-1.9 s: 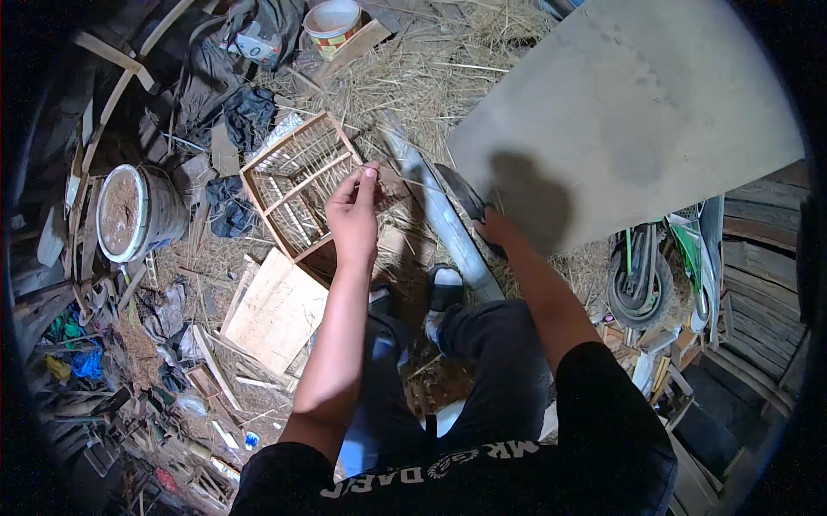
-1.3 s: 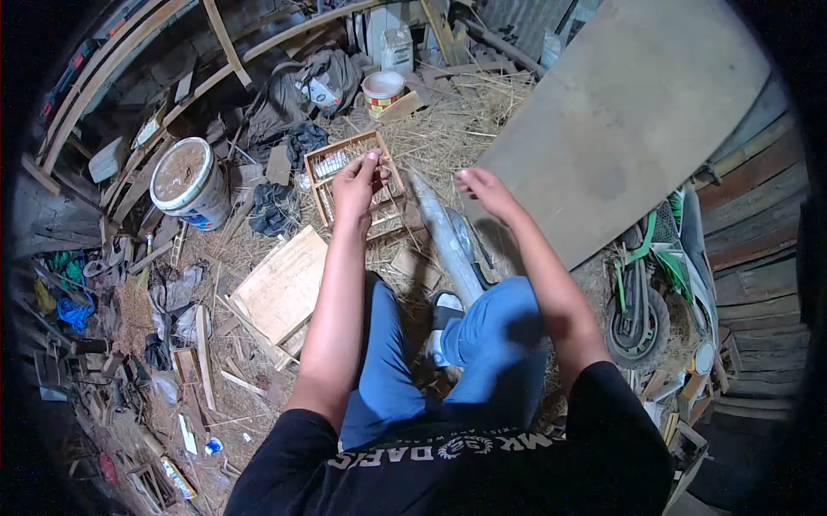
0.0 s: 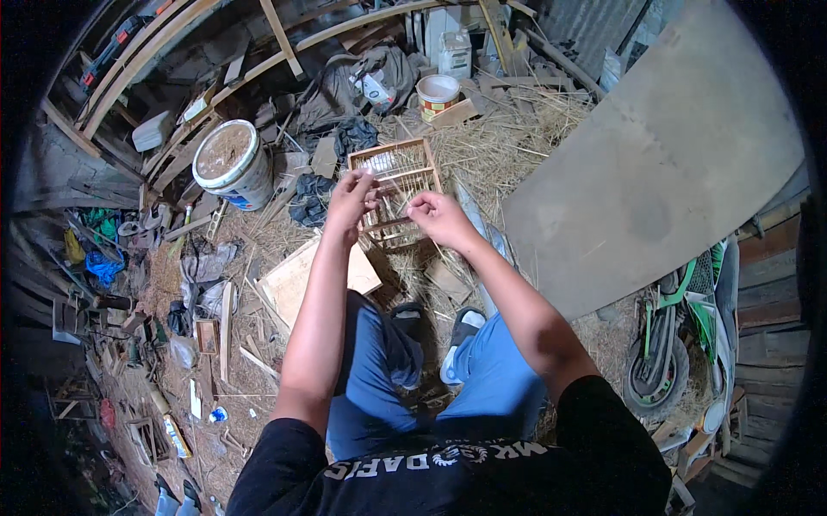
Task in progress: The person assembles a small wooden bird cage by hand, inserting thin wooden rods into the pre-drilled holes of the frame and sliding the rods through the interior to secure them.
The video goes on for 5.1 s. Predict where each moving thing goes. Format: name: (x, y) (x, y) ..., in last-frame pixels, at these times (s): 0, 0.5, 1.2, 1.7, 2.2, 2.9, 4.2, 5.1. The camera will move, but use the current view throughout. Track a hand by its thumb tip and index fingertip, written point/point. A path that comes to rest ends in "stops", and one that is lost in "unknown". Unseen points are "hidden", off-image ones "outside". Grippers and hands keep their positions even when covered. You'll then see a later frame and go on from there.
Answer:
small wooden bird cage: (395, 193) (397, 192) (364, 99) (260, 269) (286, 262) (281, 270) (287, 274) (287, 276)
thin wooden rod: (403, 206) (435, 189) (457, 126) (332, 148) (343, 198) (254, 252) (220, 222) (229, 202)
left hand: (370, 171)/(372, 175) (359, 180)/(357, 190) (306, 141)/(261, 70) (160, 235)/(140, 175) (192, 229)/(182, 198) (196, 248)/(197, 221) (201, 226)/(225, 209) (205, 231)/(228, 212)
right hand: (407, 213)/(409, 213) (430, 187)/(434, 192) (446, 130)/(455, 142) (317, 142)/(324, 147) (330, 201)/(323, 171) (230, 236)/(225, 219) (214, 226)/(214, 221) (227, 204)/(225, 201)

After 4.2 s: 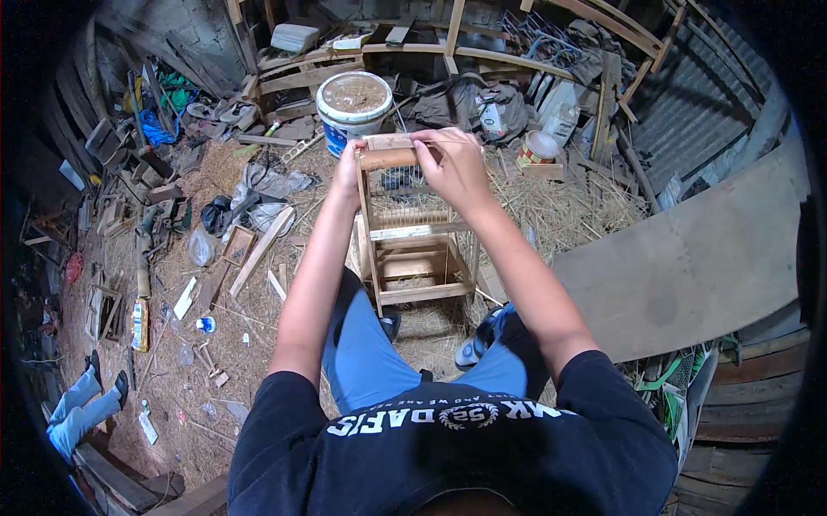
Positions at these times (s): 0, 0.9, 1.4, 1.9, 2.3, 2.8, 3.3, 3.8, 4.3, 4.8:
small wooden bird cage: (413, 219) (418, 220) (416, 221) (420, 222) (427, 228) (449, 227) (482, 249) (502, 271) (496, 264) (479, 247)
thin wooden rod: (424, 146) (437, 137) (418, 150) (409, 173) (423, 216) (465, 262) (510, 303) (521, 331) (504, 322) (490, 305)
left hand: (362, 138)/(386, 140) (368, 144)/(392, 143) (365, 143)/(389, 143) (366, 145)/(386, 144) (374, 173)/(377, 156) (420, 207)/(394, 170) (467, 265)/(428, 209) (479, 283)/(459, 215) (467, 274)/(442, 209) (441, 241)/(416, 187)
right hand: (419, 145)/(416, 141) (437, 137)/(431, 134) (421, 153)/(419, 144) (412, 171)/(410, 161) (426, 195)/(427, 191) (455, 216)/(462, 221) (498, 277)/(498, 267) (510, 290)/(508, 290) (496, 262)/(499, 260) (481, 284)/(485, 266)

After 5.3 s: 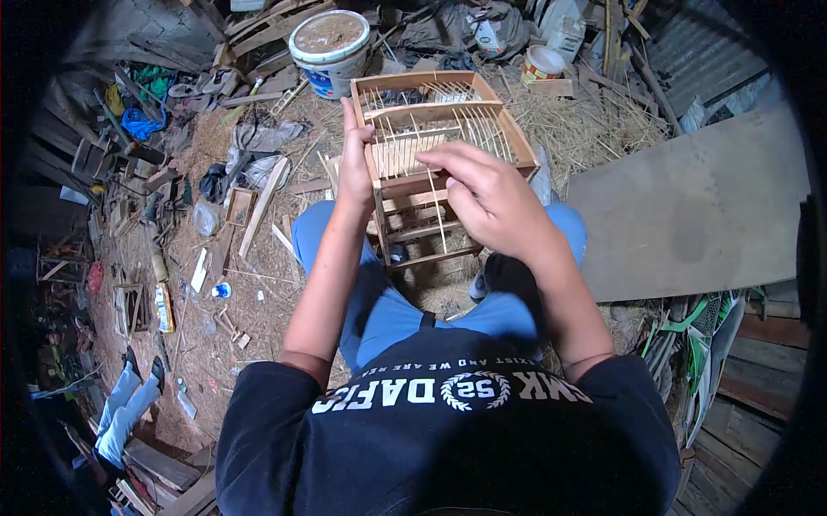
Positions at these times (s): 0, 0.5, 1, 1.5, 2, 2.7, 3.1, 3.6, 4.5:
small wooden bird cage: (433, 161) (428, 158) (430, 157) (434, 161) (439, 170) (461, 179) (461, 178) (456, 173) (451, 172)
thin wooden rod: (432, 184) (422, 170) (428, 179) (436, 183) (439, 205) (479, 236) (482, 224) (472, 226) (467, 235)
left hand: (367, 126)/(351, 94) (356, 124)/(354, 91) (358, 130)/(345, 97) (367, 138)/(348, 98) (373, 153)/(354, 108) (415, 179)/(380, 122) (409, 178)/(378, 125) (404, 177)/(370, 124) (396, 176)/(365, 124)
right hand: (450, 185)/(427, 161) (413, 179)/(421, 154) (416, 178)/(424, 167) (421, 172)/(433, 167) (455, 191)/(448, 184) (452, 186)/(471, 183) (455, 177)/(468, 179) (451, 176)/(461, 180) (446, 179)/(455, 186)

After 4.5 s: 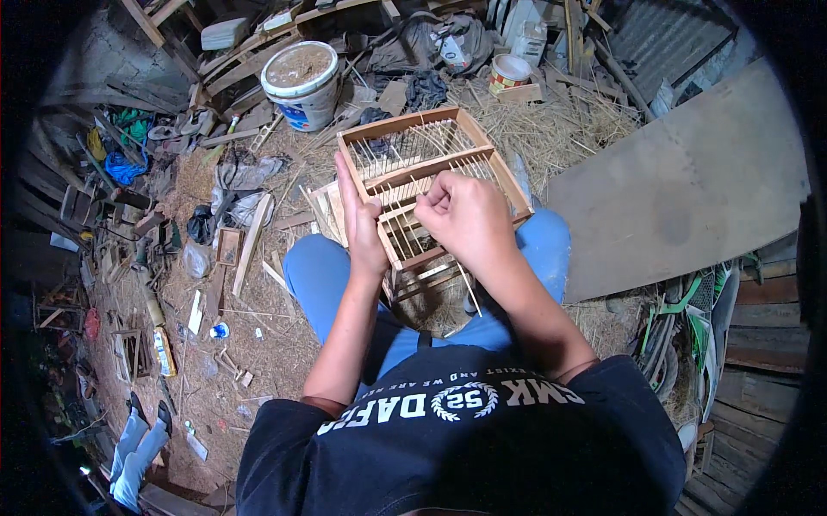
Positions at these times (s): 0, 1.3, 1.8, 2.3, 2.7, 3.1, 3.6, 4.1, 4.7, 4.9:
small wooden bird cage: (429, 193) (431, 196) (430, 197) (429, 197) (433, 202) (424, 194) (419, 192) (420, 193) (445, 189) (457, 191)
thin wooden rod: (451, 253) (456, 256) (452, 255) (448, 253) (442, 242) (432, 233) (426, 231) (423, 227) (436, 193) (448, 195)
left hand: (376, 204)/(342, 155) (378, 210)/(343, 157) (377, 213)/(343, 159) (376, 215)/(340, 159) (382, 222)/(343, 163) (365, 209)/(337, 160) (358, 205)/(326, 157) (359, 207)/(330, 160) (406, 216)/(367, 165) (414, 212)/(373, 160)
right hand: (425, 201)/(434, 207) (425, 213)/(439, 218) (422, 211)/(436, 217) (420, 206)/(432, 213) (416, 198)/(427, 203) (409, 195)/(422, 195) (406, 199)/(417, 204) (405, 195)/(417, 201) (435, 187)/(445, 189) (446, 188)/(455, 190)

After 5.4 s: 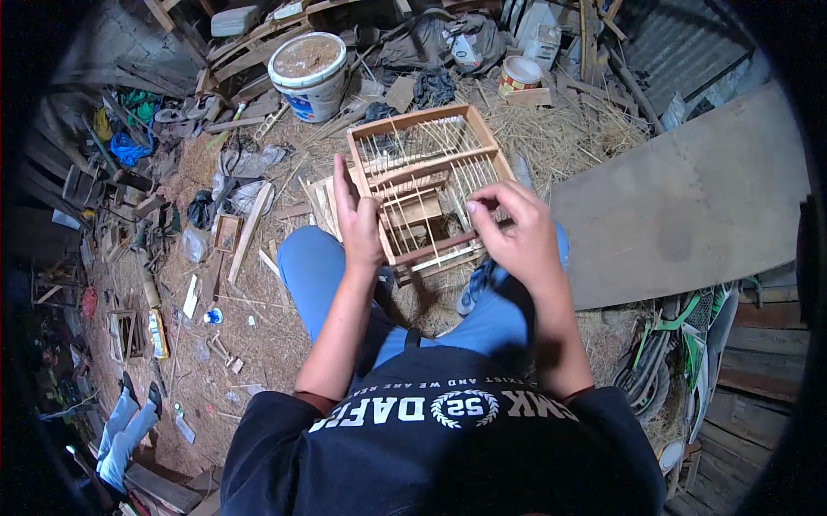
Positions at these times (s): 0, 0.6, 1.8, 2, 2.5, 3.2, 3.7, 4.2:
small wooden bird cage: (430, 193) (413, 189) (400, 340) (401, 351) (451, 315) (421, 238) (418, 228) (421, 226)
thin wooden rod: (457, 191) (429, 173) (443, 288) (447, 312) (443, 350) (406, 202) (403, 202) (409, 214)
left hand: (373, 200)/(339, 154) (343, 181)/(331, 135) (259, 321)/(298, 245) (257, 357)/(300, 248) (292, 349)/(310, 267) (269, 214)/(305, 171) (284, 229)/(310, 187) (292, 240)/(307, 198)
right hand: (469, 211)/(477, 202) (432, 221)/(433, 211) (573, 363)/(565, 337) (535, 369)/(546, 340) (467, 376)/(492, 355) (397, 203)/(418, 189) (410, 209)/(427, 197) (417, 219)/(425, 208)

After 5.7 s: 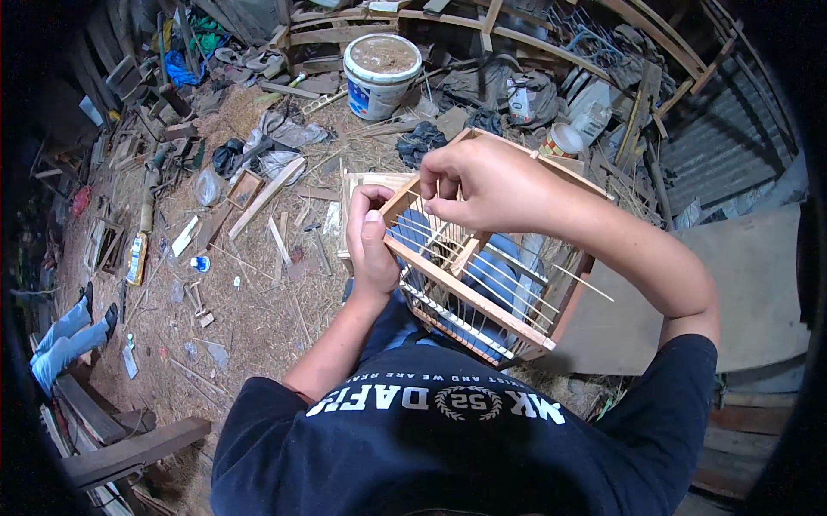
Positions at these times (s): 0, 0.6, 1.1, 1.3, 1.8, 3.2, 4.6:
small wooden bird cage: (488, 252) (493, 250) (493, 250) (494, 249) (495, 252) (504, 258) (512, 272)
thin wooden rod: (512, 241) (522, 254) (521, 250) (522, 254) (525, 254) (516, 245) (518, 290)
left hand: (376, 210)/(393, 197) (384, 214)/(399, 196) (389, 212)/(409, 193) (388, 213)/(412, 191) (387, 213)/(414, 186) (407, 243)/(431, 195) (400, 268)/(421, 227)
right hand: (436, 203)/(441, 193) (454, 210)/(460, 205) (449, 208)/(461, 204) (450, 208)/(462, 206) (463, 211)/(473, 212) (476, 241)/(486, 239) (545, 315)/(555, 309)

